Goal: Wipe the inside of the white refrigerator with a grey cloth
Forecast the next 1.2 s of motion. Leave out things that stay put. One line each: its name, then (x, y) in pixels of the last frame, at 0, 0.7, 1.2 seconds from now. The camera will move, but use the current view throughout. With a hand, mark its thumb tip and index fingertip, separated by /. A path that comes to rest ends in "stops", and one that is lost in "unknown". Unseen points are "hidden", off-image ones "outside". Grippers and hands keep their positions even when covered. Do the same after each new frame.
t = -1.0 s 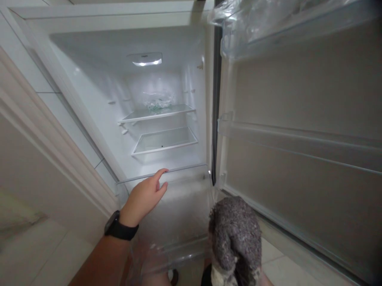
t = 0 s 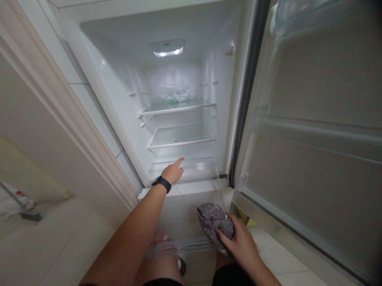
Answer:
grey cloth: (215, 224) (182, 231) (181, 228)
left hand: (182, 168)/(184, 158) (155, 251)/(149, 227) unknown
right hand: (218, 230)/(222, 216) (191, 244)/(184, 222) (191, 238)/(185, 221)

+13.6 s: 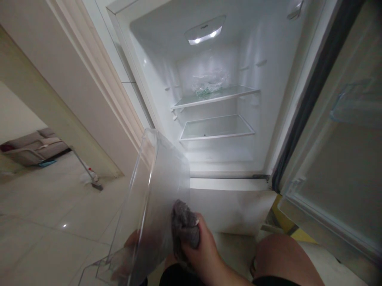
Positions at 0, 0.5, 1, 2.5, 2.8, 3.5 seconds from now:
grey cloth: (184, 226) (190, 229) (210, 234) (209, 213) (202, 165) (202, 217)
clear plastic fridge drawer: hidden hidden (171, 178) (188, 181) (189, 180) (190, 176)
right hand: (183, 240)/(184, 221) (195, 245)/(190, 226) (213, 248)/(209, 223) (224, 225)/(210, 206) (213, 179)/(205, 156) (212, 233)/(201, 208)

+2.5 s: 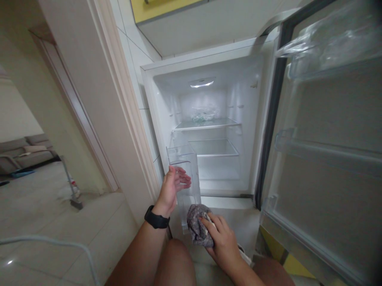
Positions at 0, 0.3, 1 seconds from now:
grey cloth: (199, 224) (196, 176) (193, 231)
right hand: (212, 237)/(201, 216) (204, 188)/(199, 169) (202, 247)/(193, 222)

